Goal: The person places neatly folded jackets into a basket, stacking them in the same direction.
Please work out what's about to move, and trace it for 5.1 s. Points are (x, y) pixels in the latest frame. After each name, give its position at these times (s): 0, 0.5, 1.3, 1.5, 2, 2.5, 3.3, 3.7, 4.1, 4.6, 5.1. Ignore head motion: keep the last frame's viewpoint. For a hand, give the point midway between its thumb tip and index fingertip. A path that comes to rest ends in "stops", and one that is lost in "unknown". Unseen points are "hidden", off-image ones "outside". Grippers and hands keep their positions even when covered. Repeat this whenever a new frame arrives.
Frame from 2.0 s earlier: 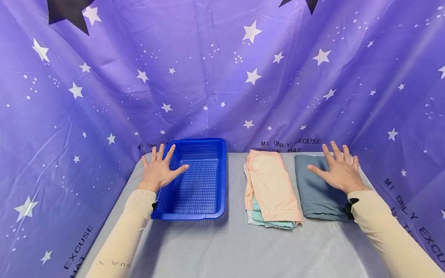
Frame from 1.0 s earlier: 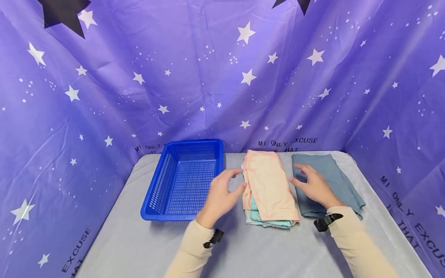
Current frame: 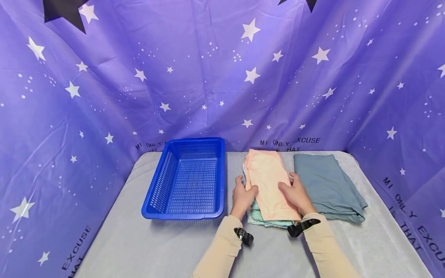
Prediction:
stack of folded peach and mint clothes: (270, 187) (269, 186) (268, 187) (268, 188) (267, 190) (269, 186) (259, 178) (250, 176) (238, 173) (226, 171) (215, 171)
left hand: (252, 181) (258, 182) (262, 182) (261, 182) (260, 182) (259, 177) (246, 166) (238, 163) (226, 160) (215, 159) (204, 158)
right hand: (290, 178) (287, 179) (285, 181) (285, 182) (286, 183) (288, 179) (277, 168) (268, 165) (257, 162) (243, 161) (232, 161)

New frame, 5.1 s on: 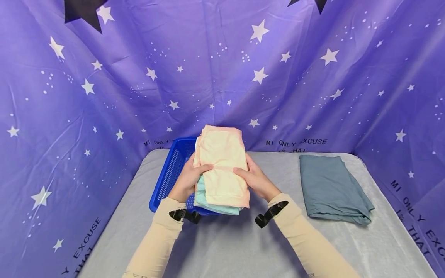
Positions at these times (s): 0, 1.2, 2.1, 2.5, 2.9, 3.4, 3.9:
stack of folded peach and mint clothes: (222, 168) (206, 170) (203, 170) (202, 172) (201, 174) (202, 176) (204, 177)
left hand: (211, 156) (196, 158) (194, 160) (191, 161) (192, 162) (197, 169) (200, 177)
right hand: (238, 159) (221, 162) (220, 164) (219, 164) (216, 170) (212, 183) (214, 204)

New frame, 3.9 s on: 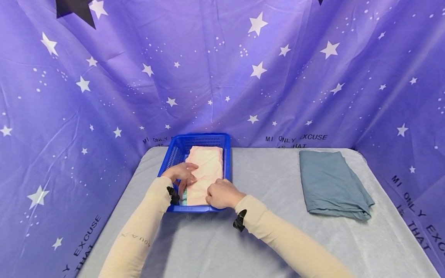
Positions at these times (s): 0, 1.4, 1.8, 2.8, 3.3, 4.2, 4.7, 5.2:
folded gray-blue jacket: (334, 184) (334, 184) (334, 184) (332, 185) (328, 184) (317, 185) (315, 184) (313, 181)
left hand: (199, 174) (219, 155) (250, 162) (311, 185) (311, 184) (308, 184) (305, 183) (301, 181)
right hand: (213, 202) (256, 171) (315, 165) (363, 181) (351, 184) (335, 184) (334, 182) (331, 180)

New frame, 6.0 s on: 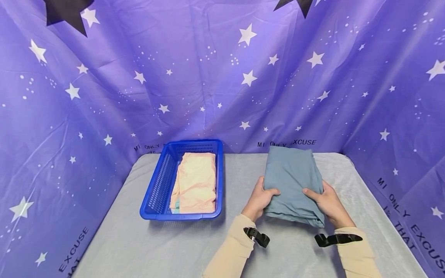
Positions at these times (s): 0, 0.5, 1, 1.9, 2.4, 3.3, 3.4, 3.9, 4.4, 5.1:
folded gray-blue jacket: (293, 184) (286, 183) (278, 179) (260, 173) (249, 170) (223, 170) (221, 170) (210, 171) (203, 171) (198, 169)
left hand: (281, 187) (274, 187) (265, 181) (247, 175) (235, 172) (210, 172) (208, 172) (197, 172) (189, 171) (185, 169)
right hand: (310, 182) (303, 179) (295, 175) (280, 171) (268, 169) (242, 173) (241, 174) (232, 174) (224, 172) (220, 170)

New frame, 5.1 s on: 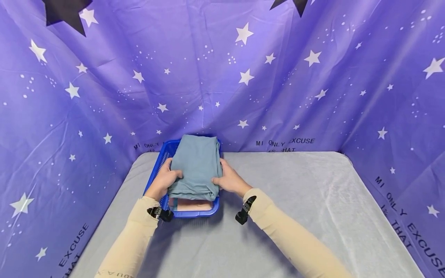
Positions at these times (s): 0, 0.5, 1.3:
right hand: (218, 169) (216, 170) (211, 184)

